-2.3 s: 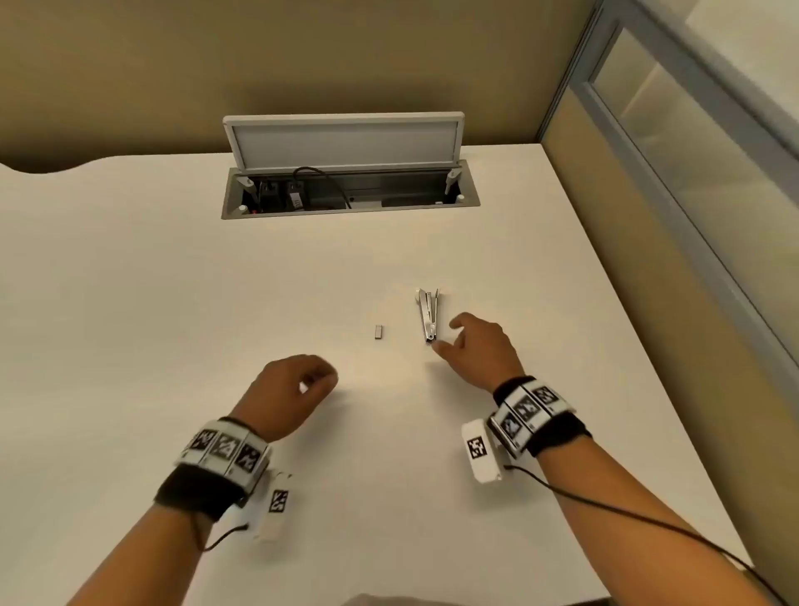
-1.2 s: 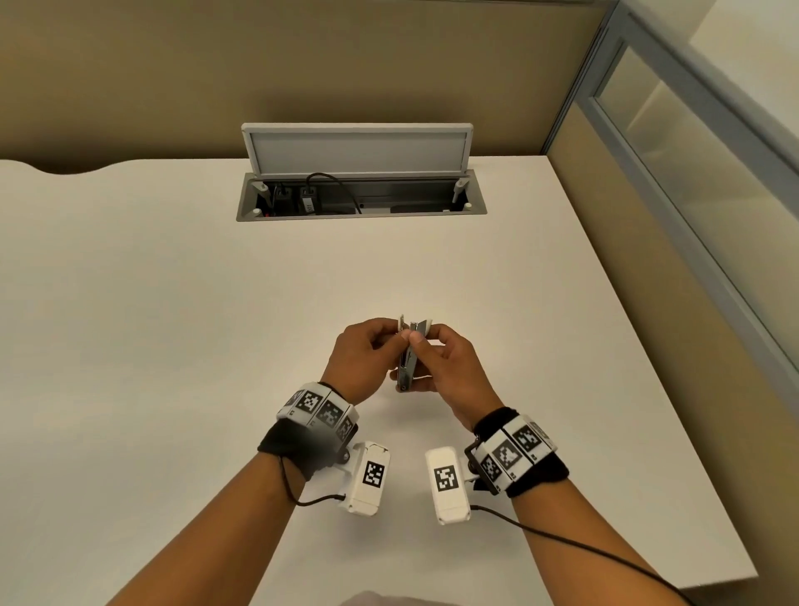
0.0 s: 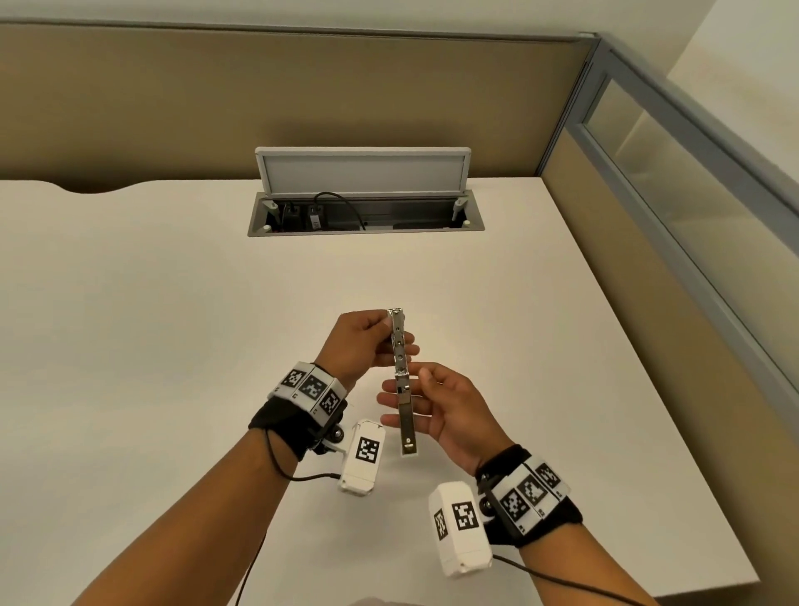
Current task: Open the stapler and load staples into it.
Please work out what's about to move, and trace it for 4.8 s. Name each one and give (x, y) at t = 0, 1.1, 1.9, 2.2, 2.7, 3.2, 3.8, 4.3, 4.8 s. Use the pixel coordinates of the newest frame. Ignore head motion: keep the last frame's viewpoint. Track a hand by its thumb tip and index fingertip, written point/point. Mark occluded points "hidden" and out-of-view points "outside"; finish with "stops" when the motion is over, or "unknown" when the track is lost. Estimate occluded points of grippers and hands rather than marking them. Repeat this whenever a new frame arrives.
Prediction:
small metal and white stapler: (402, 381) (404, 389) (406, 396) (403, 401) (407, 391) (406, 411) (411, 411) stops
left hand: (392, 318)/(406, 325) (406, 332)/(416, 321) (406, 349)/(410, 347) (406, 358)/(409, 351) (404, 376)/(410, 363) (379, 347)/(384, 341) (389, 347)/(385, 343) (407, 349)/(410, 337) (417, 374)/(420, 367)
right hand: (421, 369)/(399, 371) (411, 379)/(411, 376) (412, 385)/(410, 382) (410, 388)/(397, 376) (414, 385)/(402, 377) (412, 399)/(400, 392) stops

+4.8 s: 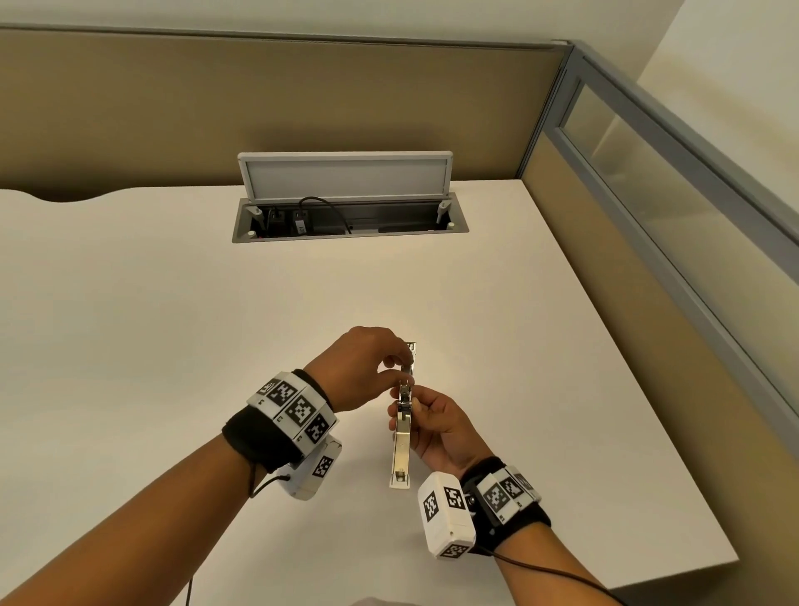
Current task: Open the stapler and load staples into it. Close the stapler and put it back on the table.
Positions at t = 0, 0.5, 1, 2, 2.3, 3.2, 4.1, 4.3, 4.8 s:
small metal and white stapler: (403, 415) (404, 417) (401, 422) (406, 422) (403, 421) (402, 417) (389, 379) stops
left hand: (408, 373)/(411, 366) (404, 377)/(411, 374) (401, 387)/(407, 348) (395, 363)/(395, 355) (406, 391)/(409, 384) (399, 374)/(404, 360) (390, 370)/(389, 338) (379, 337)/(392, 336) (389, 386)/(386, 352)

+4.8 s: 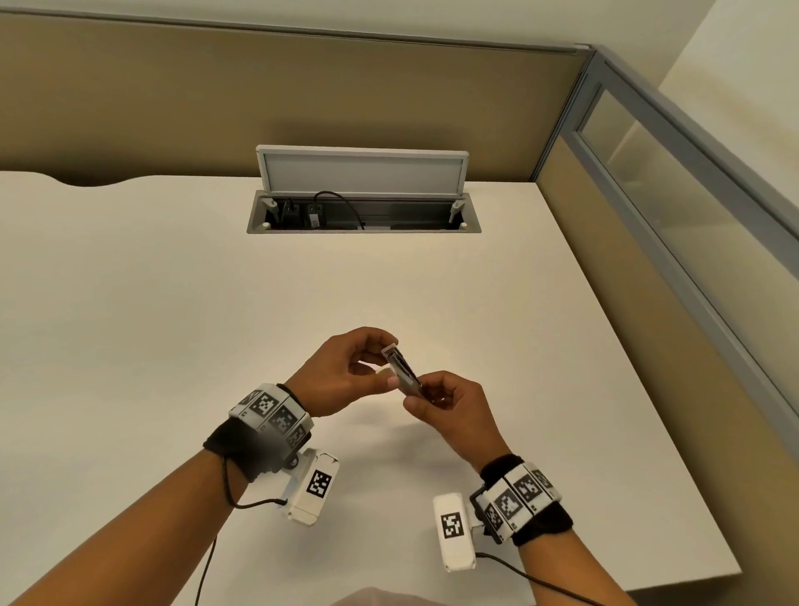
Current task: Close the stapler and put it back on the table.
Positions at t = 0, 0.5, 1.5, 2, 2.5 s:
small metal and white stapler: (403, 371) (412, 376) (414, 373) (413, 370) (432, 348)
left hand: (399, 379)/(397, 346) (393, 393)/(391, 358) (393, 389)/(389, 355) (393, 388)/(389, 345) (312, 504)/(306, 495)
right hand: (407, 401)/(412, 390) (417, 396)/(423, 378) (418, 391)/(425, 372) (418, 389)/(423, 371) (432, 357)/(442, 361)

